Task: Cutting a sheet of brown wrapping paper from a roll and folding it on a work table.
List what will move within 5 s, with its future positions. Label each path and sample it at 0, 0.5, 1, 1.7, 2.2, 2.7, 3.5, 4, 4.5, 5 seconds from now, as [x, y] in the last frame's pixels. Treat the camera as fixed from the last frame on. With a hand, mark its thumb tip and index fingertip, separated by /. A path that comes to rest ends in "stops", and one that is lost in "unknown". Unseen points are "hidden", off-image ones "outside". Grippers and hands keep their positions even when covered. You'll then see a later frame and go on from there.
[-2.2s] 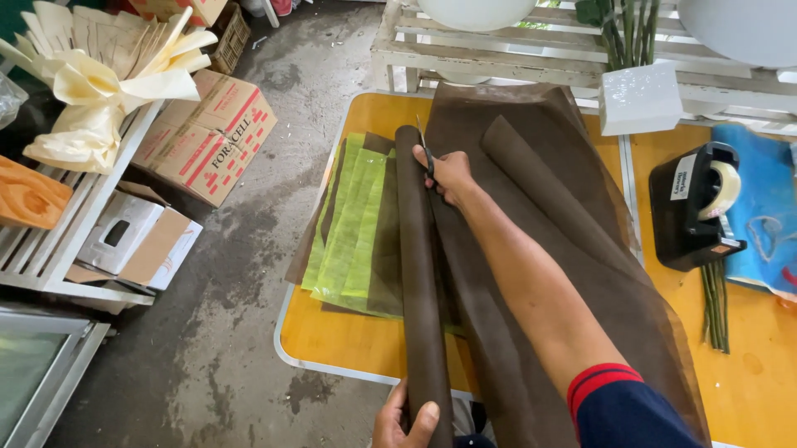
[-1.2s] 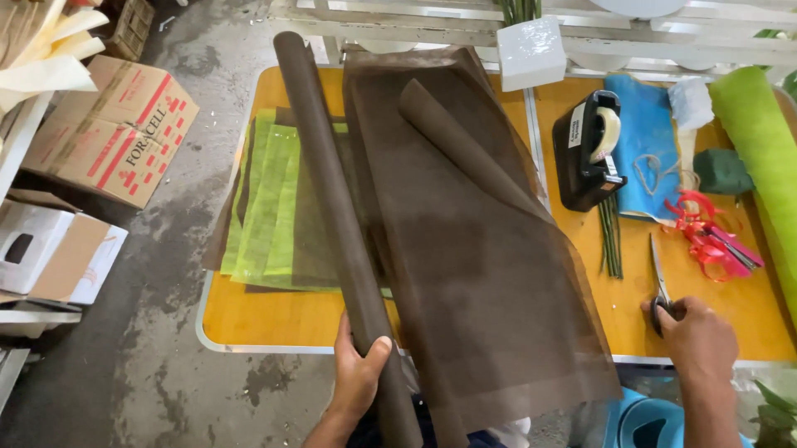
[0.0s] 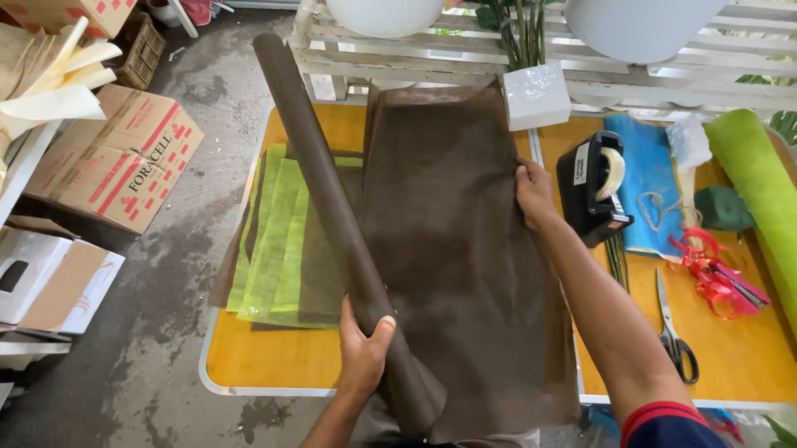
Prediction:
roll of brown wrapping paper: [345, 234] [383, 243] [462, 271] [480, 256] [439, 256] [419, 256] [362, 246] [341, 258] [326, 248] [334, 254]
stack of brown paper sheets: [467, 255] [502, 277] [502, 277] [502, 277] hidden hidden hidden hidden hidden hidden
sheet of brown wrapping paper: hidden hidden hidden hidden [503, 273] [490, 268] [471, 260] [455, 260] [444, 255] [448, 261]
left hand: [386, 318]/[377, 294] [410, 347]/[401, 308] [479, 352]/[470, 325] [494, 328]/[488, 285] [453, 314]/[458, 287] [427, 293]/[437, 266] [373, 287]/[377, 257] [348, 292]/[331, 267] [331, 278]/[324, 265] [345, 278]/[321, 263]
right hand: [522, 166]/[518, 157] [532, 233]/[530, 219] [531, 285]/[532, 271] [495, 280]/[499, 268] [499, 282]/[495, 272] [516, 281]/[508, 270] [536, 269]/[531, 258] [545, 271]/[541, 260] [544, 274]/[542, 265] [555, 265]/[555, 261]

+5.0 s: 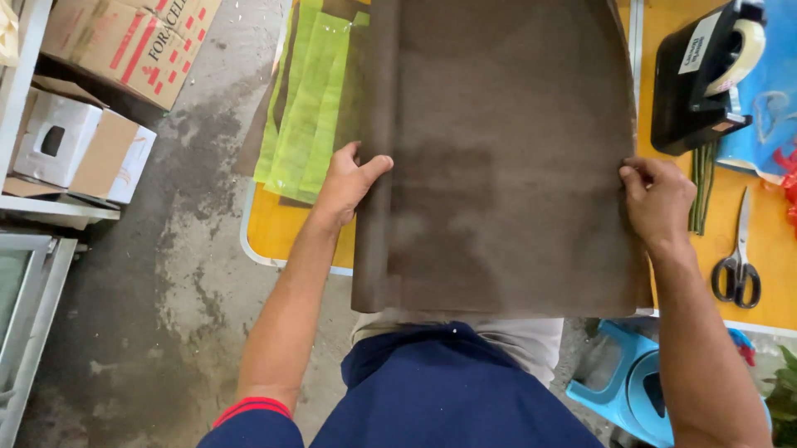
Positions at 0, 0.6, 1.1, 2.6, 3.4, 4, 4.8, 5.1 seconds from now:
roll of brown wrapping paper: [376, 131] [383, 113] [392, 131] [388, 155] stops
black-handled scissors: [740, 255] [740, 255] [740, 255] [425, 420] [411, 376] [412, 353] [410, 332] [411, 316]
sheet of brown wrapping paper: [513, 143] [519, 137] [518, 145] [523, 159] stops
left hand: [388, 157]/[359, 142] [389, 166]/[373, 151] [405, 180]/[381, 162] [400, 210]/[394, 205] [396, 217]/[393, 220] stops
right hand: [626, 167]/[626, 163] [623, 174]/[625, 159] [623, 168]/[617, 153] outside [405, 385]/[398, 401] [408, 358]/[403, 383] [401, 340]/[406, 363] [406, 320]/[408, 356]

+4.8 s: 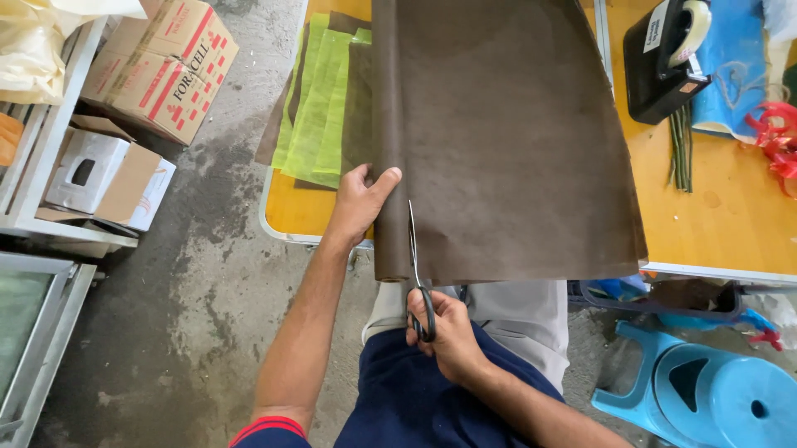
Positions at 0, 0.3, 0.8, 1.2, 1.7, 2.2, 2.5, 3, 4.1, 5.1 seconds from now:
roll of brown wrapping paper: [389, 115] [388, 114] [386, 115] [386, 115] [385, 115] [388, 117] [387, 119] [390, 124] [393, 133] [394, 144]
black-handled scissors: [417, 281] [417, 265] [416, 259] [419, 246] [415, 241] [416, 213] [416, 198] [417, 174] [417, 132] [410, 85]
left hand: [397, 169]/[395, 177] [398, 170]/[395, 179] [396, 168]/[396, 174] [397, 169]/[399, 175] [396, 173]/[396, 181] [401, 176]/[397, 177] [403, 176]/[396, 176] [405, 180]/[397, 177] [406, 185]/[407, 183] [409, 196]/[412, 192]
right hand: [409, 291]/[415, 315] [412, 269]/[416, 308] [412, 262]/[408, 302] [415, 253]/[414, 288] [411, 247]/[405, 279] [408, 219]/[413, 253] [408, 203]/[411, 239] [411, 177]/[416, 214] [410, 135]/[412, 173] [401, 92]/[423, 129]

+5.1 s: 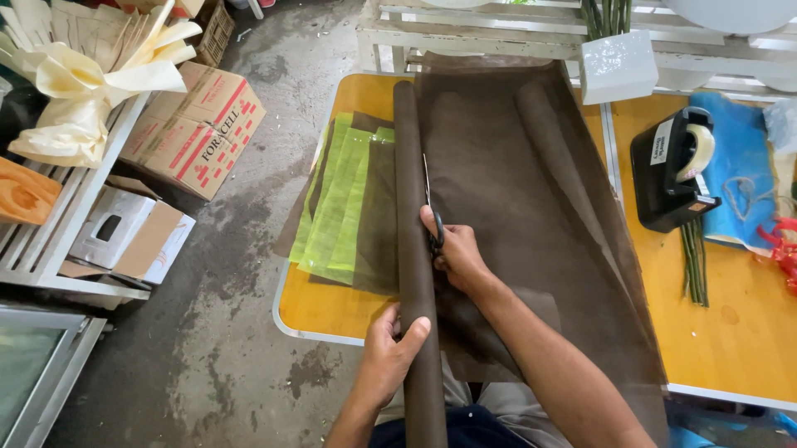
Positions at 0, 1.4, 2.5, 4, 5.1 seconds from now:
roll of brown wrapping paper: [413, 261] [392, 257] [386, 243] outside outside
black-handled scissors: [431, 205] [417, 164] [406, 123] [740, 289] [740, 289]
sheet of brown wrapping paper: [529, 249] [529, 249] [529, 249] [529, 239] [504, 259]
left hand: [426, 318]/[429, 307] [419, 339]/[421, 329] [411, 370]/[400, 346] [696, 387]/[676, 314] [492, 268]/[441, 230]
right hand: [422, 207]/[441, 242] [408, 164]/[422, 193] [394, 118]/[410, 143] [725, 286]/[744, 274] outside

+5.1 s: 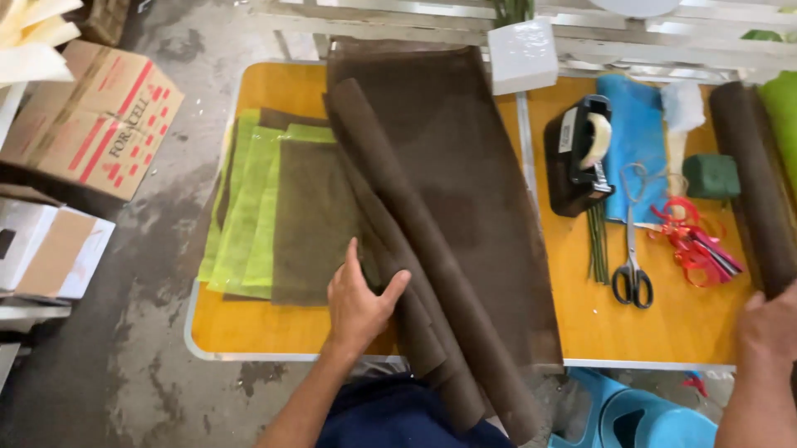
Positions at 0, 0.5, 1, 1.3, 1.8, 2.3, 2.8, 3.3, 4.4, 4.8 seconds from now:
roll of brown wrapping paper: [762, 199] [752, 191] [729, 174] stops
stack of brown paper sheets: [467, 187] [467, 187] [467, 187] [467, 187] [452, 221] [399, 220] [367, 245] [347, 232] [351, 225] [357, 242]
sheet of brown wrapping paper: [421, 261] [422, 260] [424, 251] [433, 238] [445, 224] [401, 222] [369, 236] [350, 225] [353, 223] [360, 236]
left hand: [404, 276]/[354, 239] [385, 219]/[353, 210] [368, 203]/[369, 189] [378, 173]/[334, 135] [377, 151]/[373, 154] [301, 175]/[296, 171] [242, 253]/[231, 253] [225, 234]/[205, 234] [316, 306]/[310, 296] [335, 326]/[366, 345]

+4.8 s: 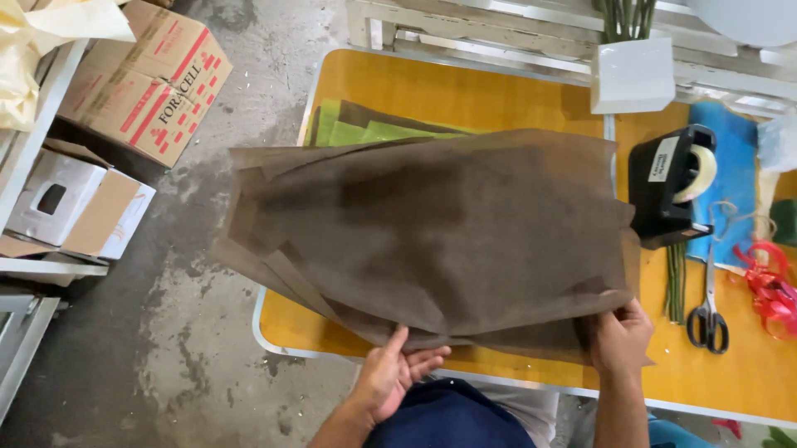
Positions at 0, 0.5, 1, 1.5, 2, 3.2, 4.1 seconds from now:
stack of brown paper sheets: [430, 243] [421, 244] [436, 246] [433, 244] [434, 239] [463, 231] [462, 248]
sheet of brown wrapping paper: [430, 236] [420, 261] [430, 244] [429, 243] [434, 239] [464, 232] [462, 248]
left hand: [403, 325]/[432, 348] [458, 274]/[449, 270] [469, 266]/[448, 211] [491, 263]/[463, 209] [417, 173]/[397, 142] [308, 113]/[304, 107] [266, 154]/[265, 152]
right hand: [597, 297]/[597, 295] [583, 338]/[577, 333] [583, 220]/[601, 185] [515, 236]/[522, 200] [553, 212]/[569, 186] [459, 358]/[458, 310] [354, 345]/[361, 335]

